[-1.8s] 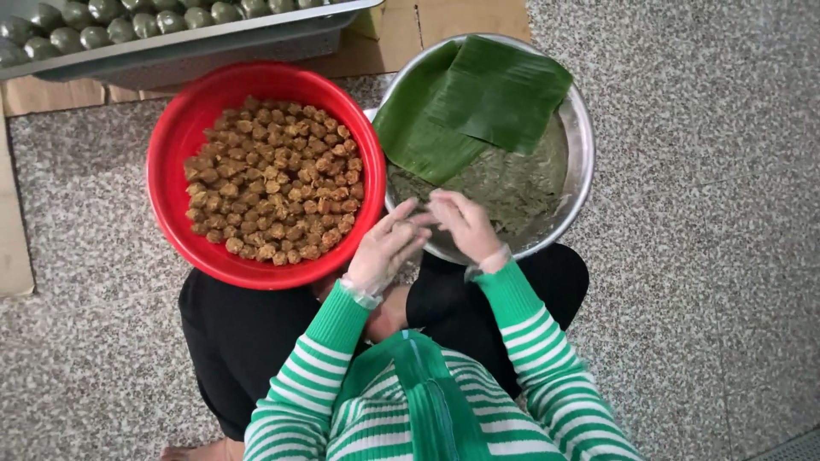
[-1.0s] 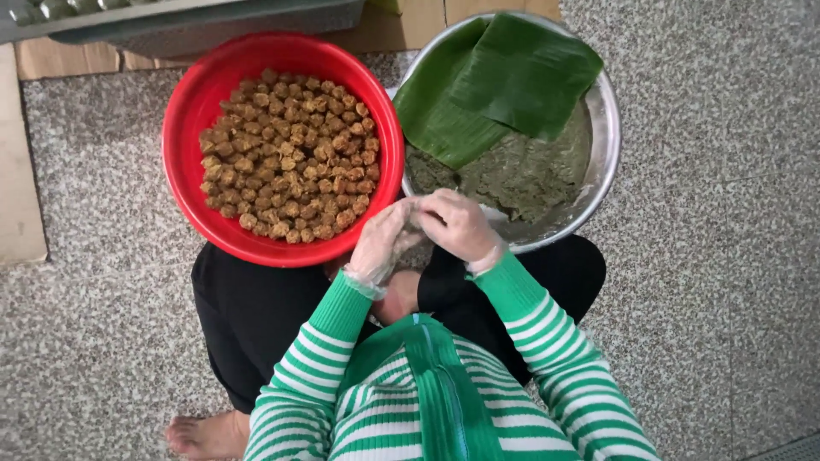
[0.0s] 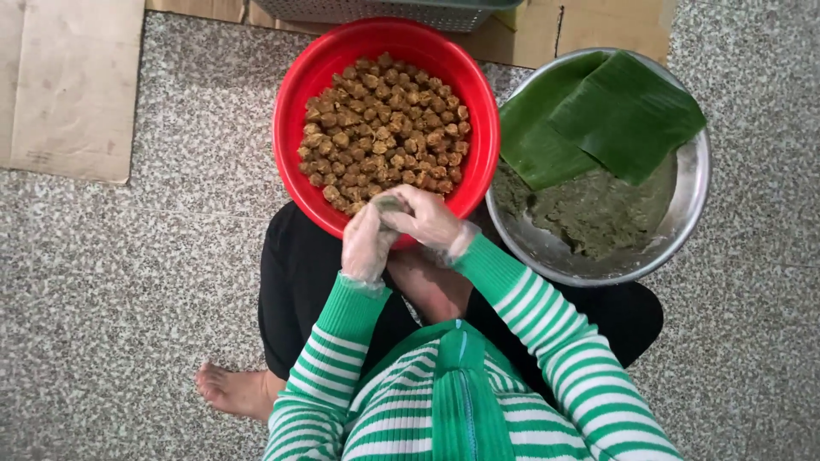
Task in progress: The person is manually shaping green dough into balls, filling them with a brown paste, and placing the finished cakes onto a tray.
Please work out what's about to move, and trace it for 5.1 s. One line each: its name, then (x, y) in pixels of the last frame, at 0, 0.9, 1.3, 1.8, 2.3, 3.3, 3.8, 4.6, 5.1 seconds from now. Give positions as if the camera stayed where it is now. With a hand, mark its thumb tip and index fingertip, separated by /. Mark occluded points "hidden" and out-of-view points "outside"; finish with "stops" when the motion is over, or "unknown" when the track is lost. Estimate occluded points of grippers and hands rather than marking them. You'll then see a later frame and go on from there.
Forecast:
green dough ball: (391, 209) (402, 204) (490, 236) (530, 256) (522, 270) (543, 276) (530, 282) (515, 268) (514, 266)
brown filling ball: hidden (409, 204) (491, 244) (528, 253) hidden hidden hidden hidden hidden
left hand: (376, 204)/(391, 197) (389, 201)/(409, 182) (496, 257)/(499, 217) (532, 255)/(545, 236) (519, 276)/(535, 247) (537, 291)/(556, 255) (538, 298)/(544, 261) (518, 252)/(521, 244) (508, 234)/(513, 255)
right hand: (376, 221)/(376, 198) (409, 219)/(414, 201) (481, 254)/(488, 216) (525, 283)/(548, 245) (517, 289)/(530, 246) (535, 279)/(549, 257) (527, 279)/(535, 264) (506, 269)/(520, 248) (509, 272)/(522, 250)

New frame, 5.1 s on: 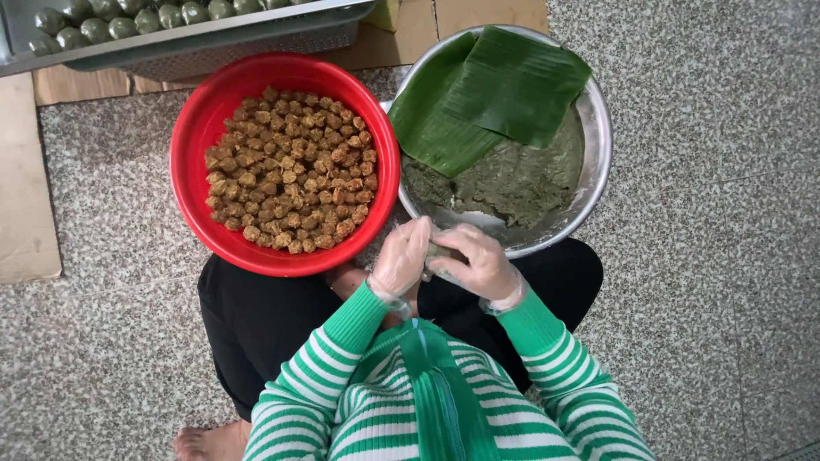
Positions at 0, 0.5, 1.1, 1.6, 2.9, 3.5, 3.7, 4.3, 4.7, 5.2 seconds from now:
green dough ball: (436, 252) (425, 257) (425, 249) hidden (441, 248) (433, 263) (436, 259) (429, 267) (423, 254) (421, 242)
left hand: (426, 222)/(440, 240) (413, 213)/(432, 246) (419, 234)/(426, 220) (409, 208)/(427, 185) (426, 237)/(442, 223) (431, 250)/(440, 236) (426, 239)/(439, 230) (432, 236)/(439, 246) (427, 236)/(437, 229) (423, 222)/(432, 239)
right hand: (427, 260)/(432, 236) (432, 264)/(431, 256) (445, 243)/(454, 197) (384, 280)/(407, 195) (431, 265)/(434, 226) (436, 258)/(438, 244) (429, 275)/(435, 243) (434, 266)/(437, 255) (475, 215)/(477, 212) (470, 213)/(477, 206)

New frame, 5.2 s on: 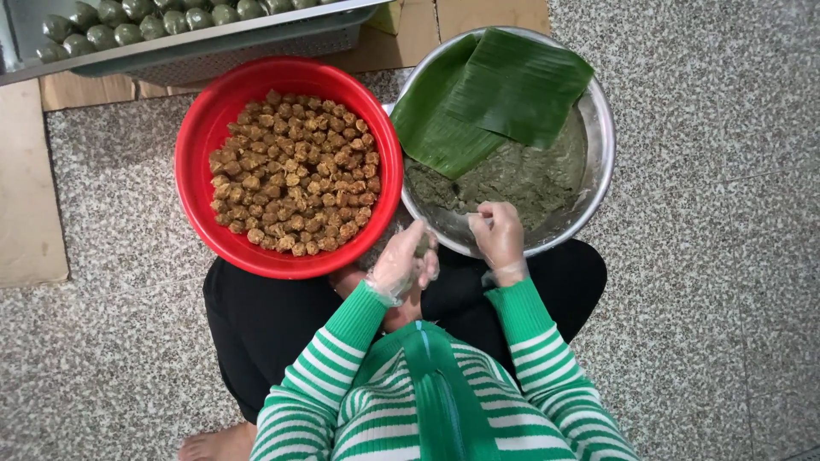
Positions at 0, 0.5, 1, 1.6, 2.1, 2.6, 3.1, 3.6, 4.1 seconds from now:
green dough ball: (422, 246) (421, 239) (421, 232) (363, 229) (38, 112) outside (12, 45) stops
left hand: (424, 226)/(433, 243) (423, 223)/(453, 205) (406, 213)/(432, 208) (350, 202)/(380, 218) (63, 104)/(67, 97) (30, 60)/(12, 31) (38, 64)/(16, 28) (409, 203)/(413, 194) (449, 214)/(449, 212)
right hand: (472, 216)/(478, 210) (396, 242)/(405, 190) (450, 209)/(462, 167) (430, 233)/(447, 210) (436, 231)/(453, 219) (435, 231)/(460, 220) (464, 214)/(461, 215) (480, 204)/(451, 186) (458, 211)/(474, 184)

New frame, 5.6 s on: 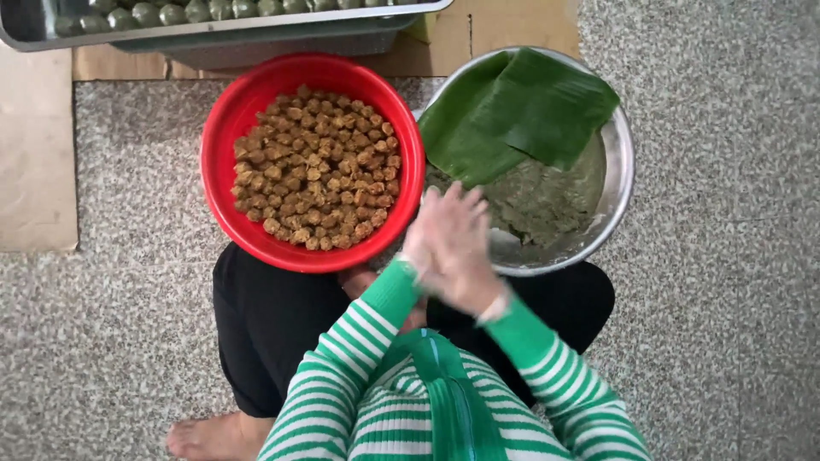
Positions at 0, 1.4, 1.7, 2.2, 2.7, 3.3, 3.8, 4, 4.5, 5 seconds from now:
green dough ball: hidden (322, 244) (348, 233) (409, 249) (423, 265) (427, 273) (444, 279) (442, 275) hidden hidden
brown filling ball: hidden hidden (364, 225) (412, 254) (426, 264) hidden hidden hidden hidden hidden
left hand: (441, 201)/(463, 194) (325, 239)/(327, 228) (339, 228)/(342, 218) (415, 266)/(411, 230) (429, 281)/(428, 240) (419, 261)/(434, 249) (443, 298)/(448, 249) (441, 294)/(447, 249) (443, 285)/(446, 259) (440, 252)/(442, 234)
right hand: (420, 256)/(433, 199) (373, 165)/(368, 156) (354, 236)/(358, 210) (407, 263)/(405, 235) (428, 277)/(429, 246) (425, 285)/(433, 259) (431, 298)/(441, 264) (435, 282)/(440, 263) (445, 269)/(448, 263) (439, 250)/(447, 212)

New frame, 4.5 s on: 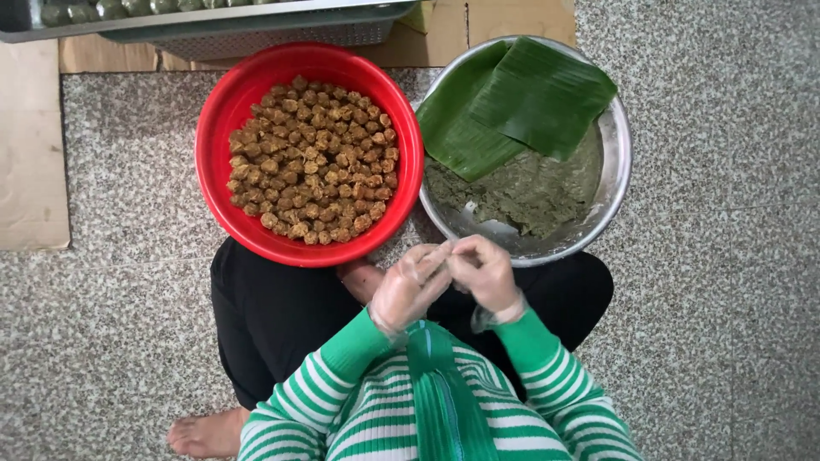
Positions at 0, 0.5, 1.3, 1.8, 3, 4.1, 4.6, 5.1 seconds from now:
green dough ball: hidden hidden hidden hidden (416, 242) (59, 8) outside outside
left hand: (450, 275)/(453, 250) (446, 242)/(449, 225) (400, 206)/(452, 182) (425, 210)/(462, 208) (407, 207)/(430, 200) (49, 13)/(39, 6) outside (129, 16)/(125, 2)
right hand: (451, 260)/(454, 254) (446, 241)/(455, 203) (380, 281)/(396, 206) (409, 231)/(439, 169) (396, 290)/(418, 219) (438, 230)/(463, 207) (439, 230)/(462, 207) (496, 204)/(490, 197)

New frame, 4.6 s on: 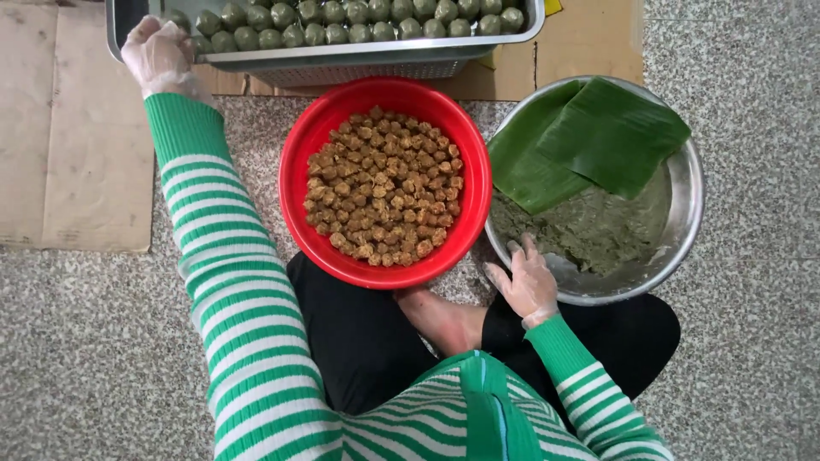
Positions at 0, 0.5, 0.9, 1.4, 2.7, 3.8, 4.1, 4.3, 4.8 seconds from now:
green dough piece: hidden hidden hidden hidden (544, 267) (537, 279) (534, 283) (523, 275) (456, 287)
left hand: (171, 26)/(152, 14) (233, 60)/(232, 49) (495, 235)/(500, 227) (533, 259)/(538, 243) (548, 244)/(555, 237) (538, 256)/(557, 225) (546, 293)/(550, 268) (536, 281)/(540, 270) (452, 306)/(457, 275)
right hand: (490, 268)/(514, 246) (550, 246)/(544, 238) (516, 248)/(546, 225) (527, 238)/(527, 234) (568, 269)/(582, 243) (499, 282)/(528, 231) (533, 269)/(560, 222) (515, 278)/(518, 249) (437, 305)/(435, 268)

